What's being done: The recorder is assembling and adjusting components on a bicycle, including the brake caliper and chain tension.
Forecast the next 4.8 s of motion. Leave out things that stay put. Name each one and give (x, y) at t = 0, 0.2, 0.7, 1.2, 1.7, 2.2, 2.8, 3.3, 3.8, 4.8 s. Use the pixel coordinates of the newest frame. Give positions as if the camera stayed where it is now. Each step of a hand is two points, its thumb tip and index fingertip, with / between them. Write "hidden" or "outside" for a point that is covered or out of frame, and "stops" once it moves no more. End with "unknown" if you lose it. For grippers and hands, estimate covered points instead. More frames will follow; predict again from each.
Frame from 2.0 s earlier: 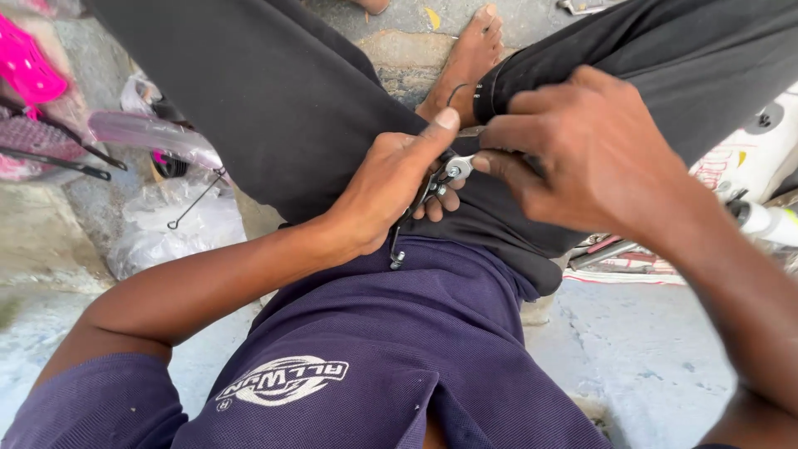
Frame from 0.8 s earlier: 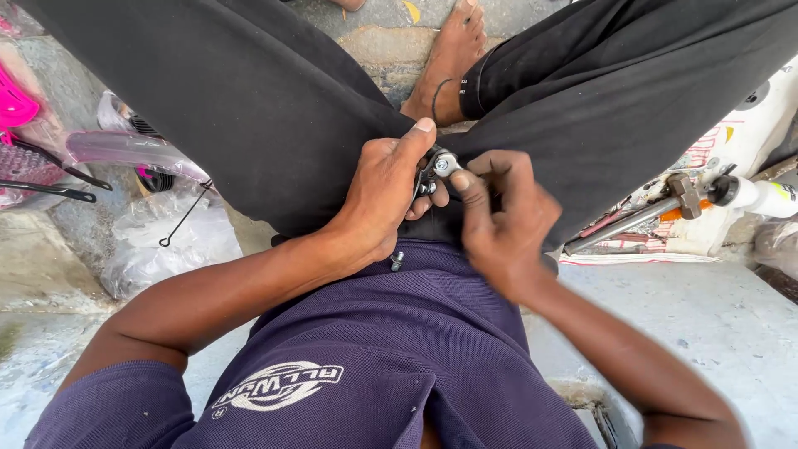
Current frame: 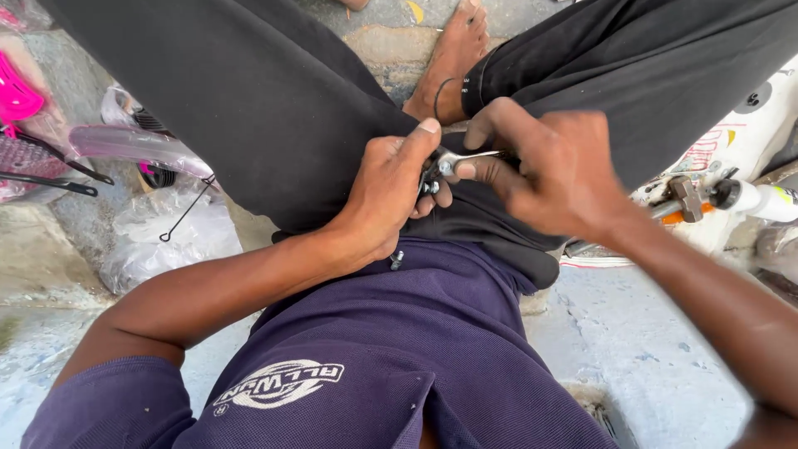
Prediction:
black bicycle brake caliper: (426, 185) (427, 182) (432, 189) (427, 186) (382, 172) (360, 186) (431, 181) (445, 200) (440, 191) (455, 183)
small silver wrench: (480, 156) (467, 172) (489, 153) (467, 173) (557, 134) (469, 135) (479, 174) (493, 174) (471, 183) (544, 140)
left hand: (433, 123)/(450, 172) (431, 120)/(446, 168) (439, 126)/(464, 174) (429, 122)/(446, 170) (378, 94)/(413, 148) (298, 80)/(343, 89) (435, 126)/(461, 149) (465, 137)/(483, 165) (449, 122)/(472, 164) (448, 114)/(482, 145)
right hand: (462, 168)/(485, 144) (456, 168)/(476, 159) (473, 166)/(490, 153) (464, 163)/(490, 157) (505, 149)/(522, 140) (459, 152)/(461, 172) (482, 177)/(470, 175) (523, 173)/(495, 160) (480, 191)/(480, 172) (500, 165)/(513, 146)

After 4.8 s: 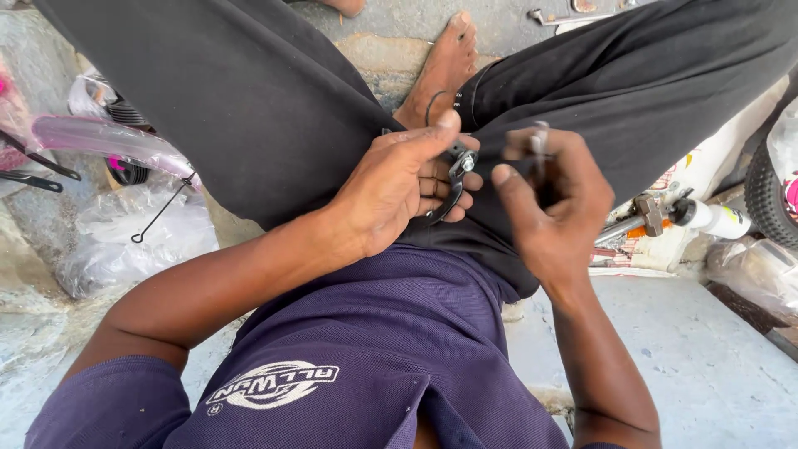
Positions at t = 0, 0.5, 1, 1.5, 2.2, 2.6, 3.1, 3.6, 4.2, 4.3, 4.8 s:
small silver wrench: (540, 147) (483, 171) (535, 89) (518, 170) (523, 164) (485, 158) (493, 173) (497, 158) (503, 172) (506, 169) (492, 160)
left hand: (450, 115)/(479, 149) (449, 117)/(480, 153) (449, 116)/(470, 158) (443, 115)/(473, 150) (454, 123)/(480, 155) (454, 121)/(472, 158) (452, 129)/(475, 157) stops
right hand: (497, 169)/(511, 151) (466, 174)/(490, 166) (516, 164)/(475, 143) (521, 173)/(522, 164) (518, 175)/(517, 164) (512, 159)/(487, 150) (491, 180)/(504, 172) (502, 167)/(504, 151) (499, 176)/(516, 170) (500, 173)/(516, 162) (481, 179)/(498, 150)

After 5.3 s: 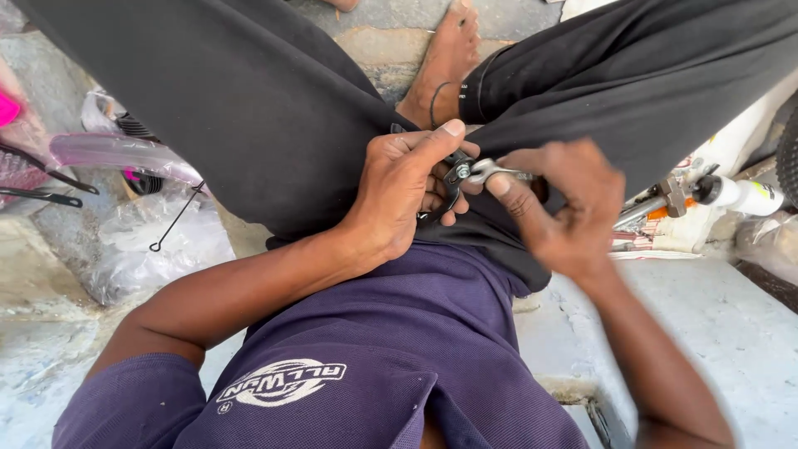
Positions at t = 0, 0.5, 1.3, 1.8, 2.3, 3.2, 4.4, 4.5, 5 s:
black bicycle brake caliper: (450, 185) (450, 192) (413, 114) (425, 83) outside outside outside outside outside
small silver wrench: (509, 173) (491, 158) (613, 122) (468, 155) outside outside outside outside outside
left hand: (454, 126)/(475, 155) (453, 131)/(474, 158) (362, 10)/(419, 57) outside outside outside outside outside outside
right hand: (489, 182)/(505, 173) (488, 176)/(500, 155) (546, 125)/(572, 134) (490, 125)/(489, 88) (590, 0)/(578, 19) outside/(539, 23) outside outside outside

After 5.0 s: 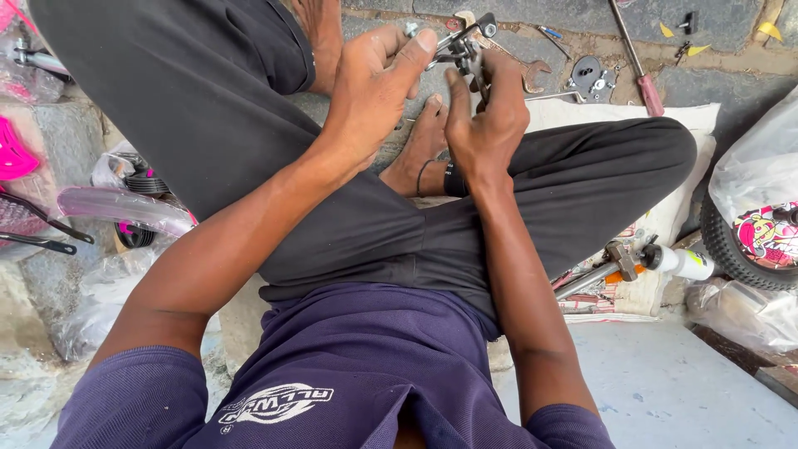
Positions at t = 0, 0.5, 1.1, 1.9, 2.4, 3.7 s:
black bicycle brake caliper: (451, 47) (448, 45) (430, 56) (416, 68) (418, 123) (408, 123)
small silver wrench: (478, 69) (474, 73) (763, 108) (581, 156) hidden hidden
long screwdriver with pink handle: (636, 60) (636, 60) (636, 60) (650, 82) (713, 229) (451, 294)
left hand: (430, 36)/(424, 72) (426, 35)/(423, 73) (416, 34)/(394, 49) (392, 26)/(376, 76) (376, 96)/(388, 120) (357, 107)/(373, 135)
right hand: (468, 67)/(483, 66) (460, 70)/(478, 64) (793, 103)/(780, 91) (632, 110)/(667, 90) (656, 237)/(680, 215) (498, 342)/(475, 333)

